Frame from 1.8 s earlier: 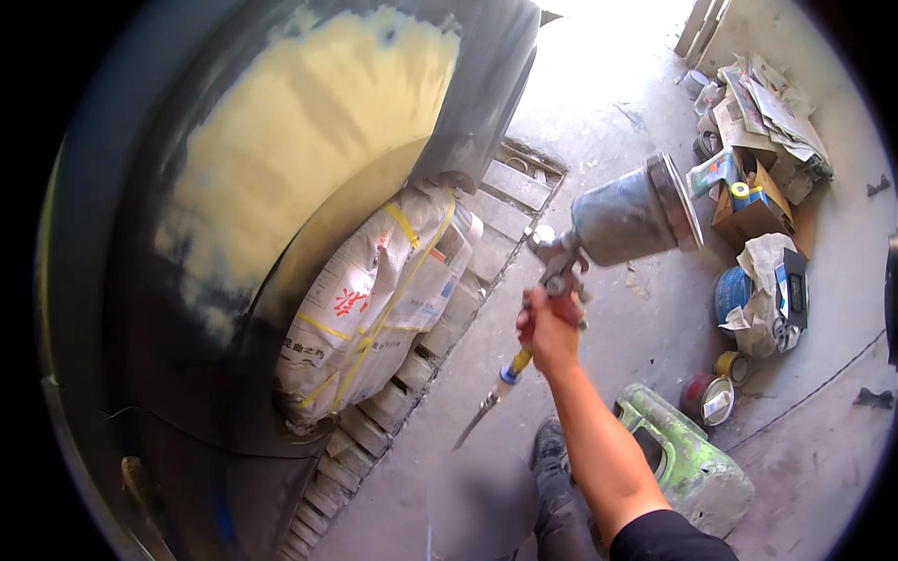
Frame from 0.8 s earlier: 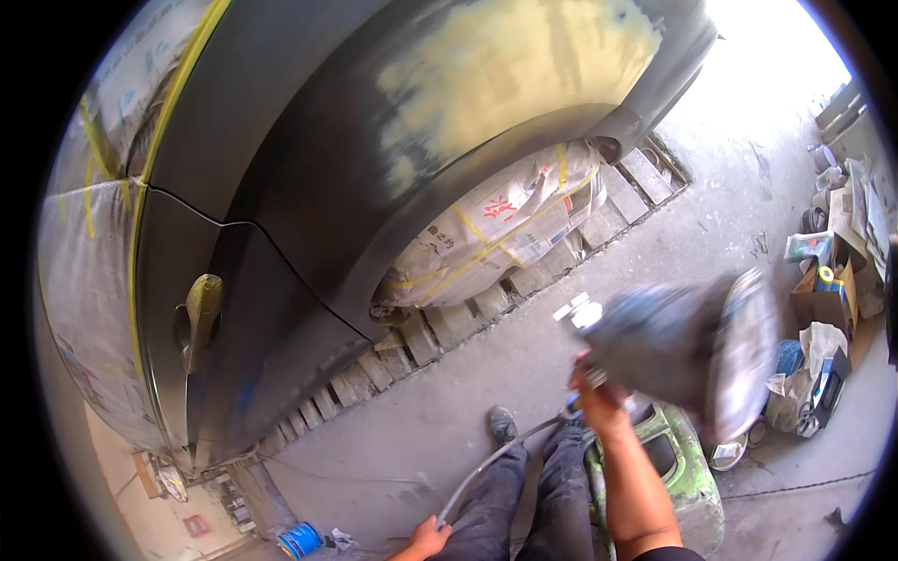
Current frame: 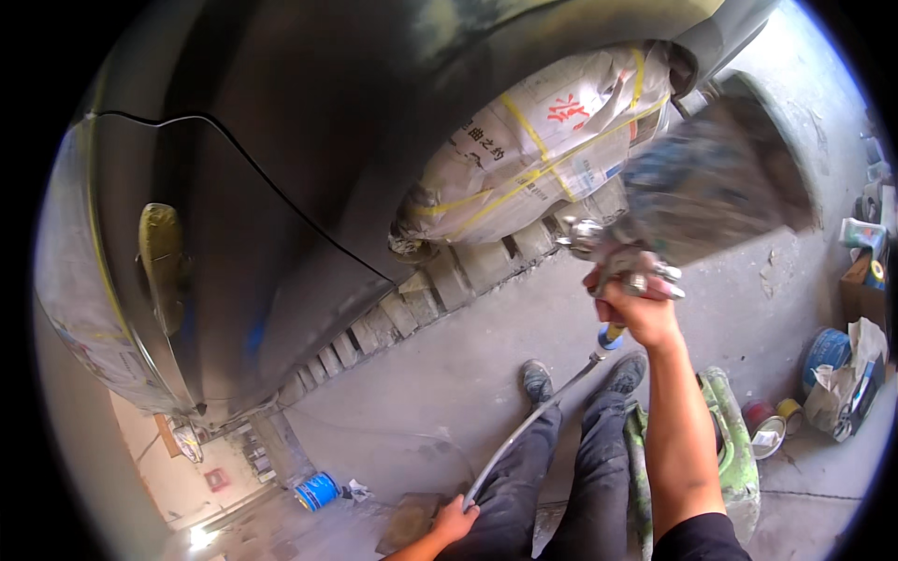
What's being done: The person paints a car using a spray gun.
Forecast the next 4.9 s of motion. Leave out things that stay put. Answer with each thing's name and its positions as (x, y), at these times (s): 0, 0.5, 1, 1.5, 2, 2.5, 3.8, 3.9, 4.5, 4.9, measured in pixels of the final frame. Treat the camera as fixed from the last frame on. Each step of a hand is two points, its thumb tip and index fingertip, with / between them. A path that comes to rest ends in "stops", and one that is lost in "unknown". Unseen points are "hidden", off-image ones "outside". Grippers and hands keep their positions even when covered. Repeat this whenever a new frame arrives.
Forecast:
metal spray gun with paint cup: (671, 205) (524, 261) (726, 320) (684, 319) (858, 273) (780, 227) hidden hidden (855, 196) hidden
gray air hose: (505, 446) (507, 469) (495, 441) (487, 443) (500, 416) (485, 432) (548, 374) (556, 375) (559, 430) (576, 417)
left hand: (478, 507)/(469, 504) (479, 511)/(471, 509) (466, 504)/(458, 502) (443, 488)/(436, 491) (450, 492)/(442, 494) (435, 489)/(430, 487) (481, 475)/(475, 481) (485, 479)/(478, 485) (508, 508)/(486, 505) (526, 500)/(506, 496)
right hand: (602, 287)/(595, 281) (533, 314)/(540, 311) (635, 344)/(625, 324) (619, 380)/(620, 368) (780, 302)/(772, 305) (700, 326)/(689, 333) (884, 215)/(873, 208) unknown

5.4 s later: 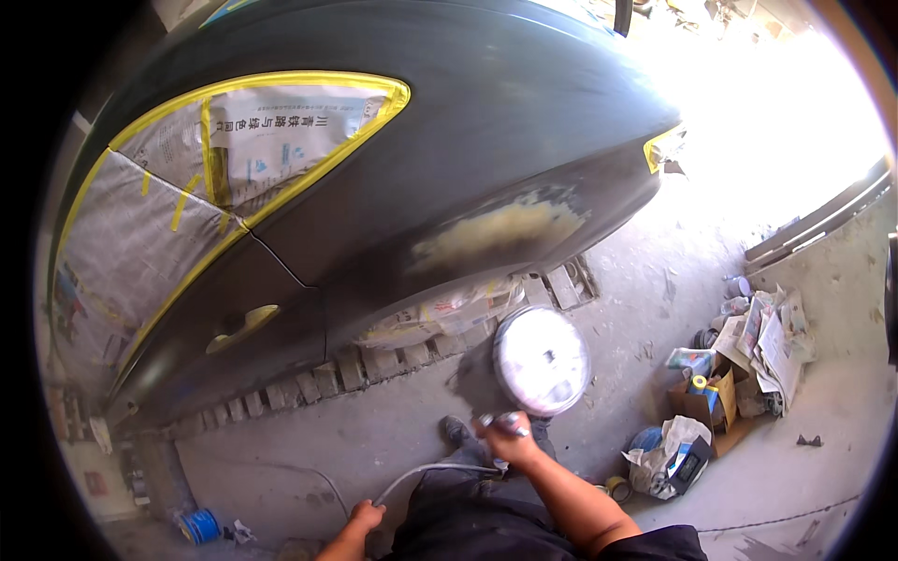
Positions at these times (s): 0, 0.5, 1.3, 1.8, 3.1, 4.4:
metal spray gun with paint cup: (519, 373) (651, 336) (657, 301) (687, 279) (658, 385) (656, 323)
gray air hose: (415, 470) (454, 460) (512, 460) (496, 450) (497, 457) (470, 461)
left hand: (384, 507)/(369, 501) (422, 508)/(404, 508) (491, 511)/(466, 521) (465, 497)/(447, 503) (454, 494)/(438, 488) (432, 492)/(413, 484)
right hand: (478, 427)/(478, 419) (612, 364)/(614, 349) (626, 330)/(632, 325) (659, 309)/(656, 316) (625, 408)/(616, 398) (623, 360)/(625, 350)

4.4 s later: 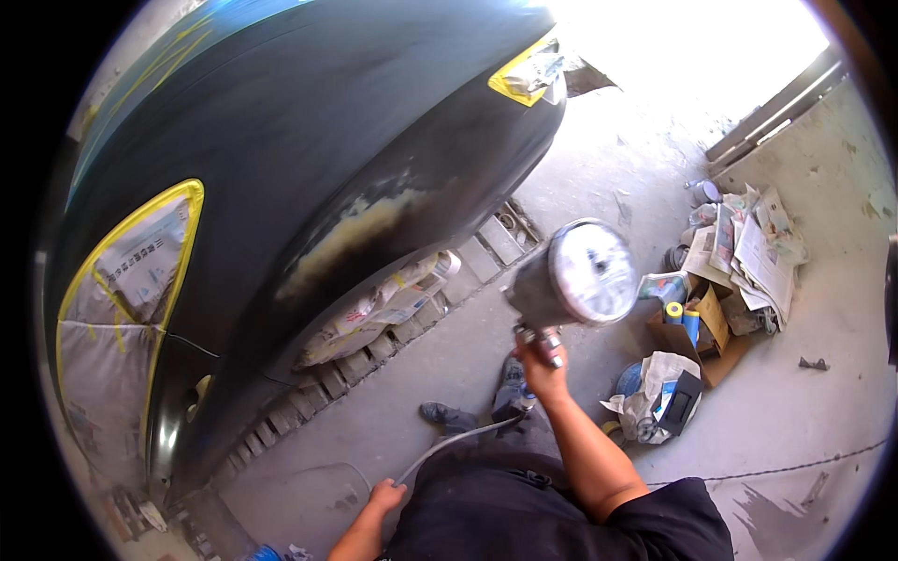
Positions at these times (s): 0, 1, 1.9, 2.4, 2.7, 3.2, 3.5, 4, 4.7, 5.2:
metal spray gun with paint cup: (554, 288) (630, 199) (625, 216) (417, 335) (587, 239) (363, 315) (542, 166) (626, 169) (659, 185) (602, 159)
gray air hose: (435, 449) (439, 437) (447, 438) (428, 467) (441, 448) (422, 469) (438, 445) (440, 430) (455, 423) (465, 409)
left hand: (404, 486)/(391, 481) (418, 484)/(404, 481) (422, 486)/(410, 483) (409, 506)/(400, 507) (418, 494)/(410, 494) (406, 503)/(396, 503) (411, 488)/(397, 487) (413, 480)/(399, 480) (428, 480)/(411, 483) (434, 456)/(419, 462)
right hand: (520, 340)/(522, 327) (578, 241)/(577, 248) (559, 268)/(557, 262) (400, 406)/(407, 402) (525, 301)/(526, 295) (370, 415)/(377, 394) (498, 264)/(505, 271) (566, 229)/(560, 236) (609, 223)/(606, 234) (569, 228)/(571, 238)

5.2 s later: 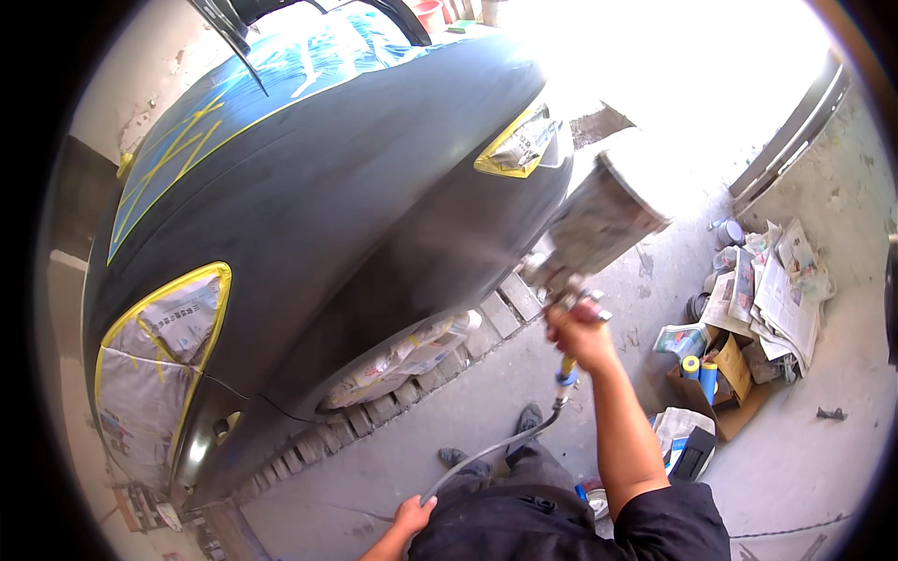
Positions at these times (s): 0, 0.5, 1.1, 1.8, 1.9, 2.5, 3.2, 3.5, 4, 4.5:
metal spray gun with paint cup: (586, 238) (639, 226) (499, 237) (385, 282) (442, 303) (176, 368) (418, 248) (356, 167) (696, 113) (659, 84)
gray air hose: (469, 460) (492, 457) (459, 481) (431, 494) (430, 491) (429, 503) (442, 475) (478, 456) (508, 429) (521, 407)
left hand: (434, 499)/(422, 502) (459, 494)/(445, 498) (436, 508)/(428, 508) (424, 509)/(420, 509) (425, 504)/(421, 502) (422, 519)/(419, 519) (420, 497)/(416, 498) (446, 487)/(440, 492) (462, 461)/(457, 473) (468, 445)/(461, 452)
right hand: (550, 312)/(553, 320) (596, 289)/(598, 293) (486, 340)/(496, 326) (401, 381)/(418, 381) (440, 393)/(453, 386) (223, 439)/(236, 441) (418, 385)/(426, 369) (386, 302)/(397, 301) (671, 189)/(658, 202) (641, 155)/(636, 177)

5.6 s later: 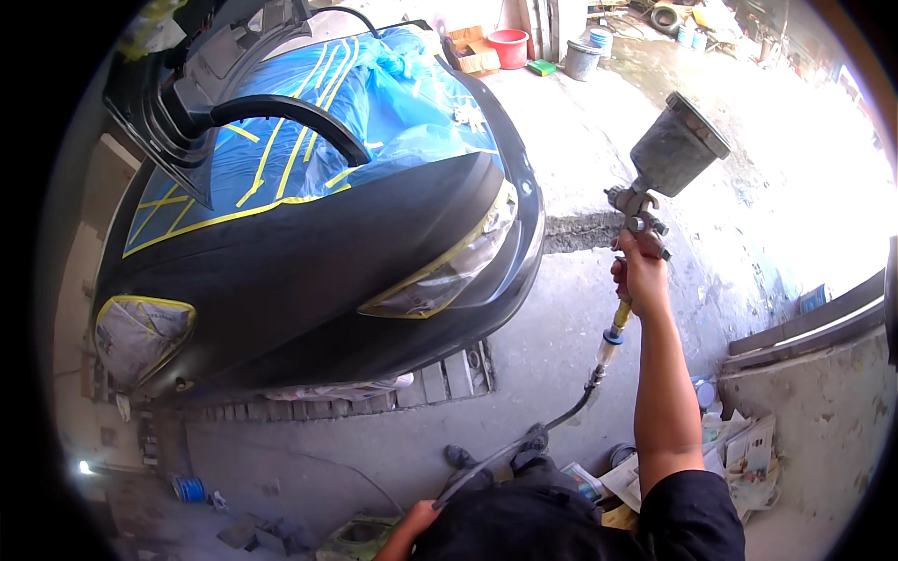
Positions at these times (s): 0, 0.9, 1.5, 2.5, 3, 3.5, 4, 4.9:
metal spray gun with paint cup: (659, 171) (606, 270) (586, 410) (592, 412) (394, 482) (469, 435) (381, 474) (385, 466)
gray air hose: (485, 463) (490, 479) (434, 509) (454, 513) (415, 518) (439, 532) (433, 547) (433, 539)
left hand: (448, 503)/(438, 509) (463, 514)/(459, 521) (405, 530)/(396, 532) (420, 548)/(413, 550) (393, 553)/(389, 554) outside/(411, 554) outside (425, 557)/(420, 556)
right hand: (625, 235)/(621, 249) (566, 350)/(561, 326) (532, 441)/(538, 425) (545, 430)/(553, 419) (367, 471)/(369, 461) (443, 454)/(443, 453) (382, 472)/(378, 454) (385, 462)/(388, 453)

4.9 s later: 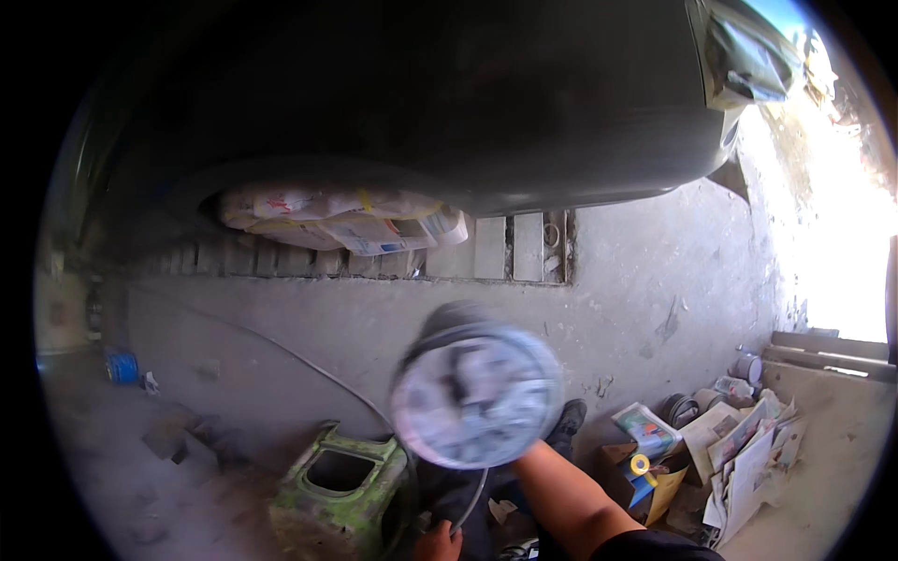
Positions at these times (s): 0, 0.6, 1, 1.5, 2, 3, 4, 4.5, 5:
metal spray gun with paint cup: (473, 381) (646, 352) (548, 361) (557, 346) (658, 330) (584, 286) (532, 262) (655, 305) (662, 255)
gray air hose: (474, 499) (497, 480) (478, 492) (468, 481) (476, 479) (455, 464) (444, 453) (459, 414) (515, 412)
left hand: (462, 530)/(450, 526) (461, 532)/(452, 527) (454, 533)/(445, 528) (443, 529)/(436, 522) (434, 530)/(429, 522) (416, 496)/(410, 492) (413, 461)/(407, 457) (418, 452)/(413, 448) (481, 439)/(475, 435)
right hand: (474, 372)/(483, 353) (582, 361)/(593, 348) (523, 362)/(527, 347) (507, 350)/(510, 338) (605, 336)/(610, 330) (548, 311)/(547, 309) (517, 301)/(512, 301) (612, 305)/(613, 298) (637, 281)/(632, 283)

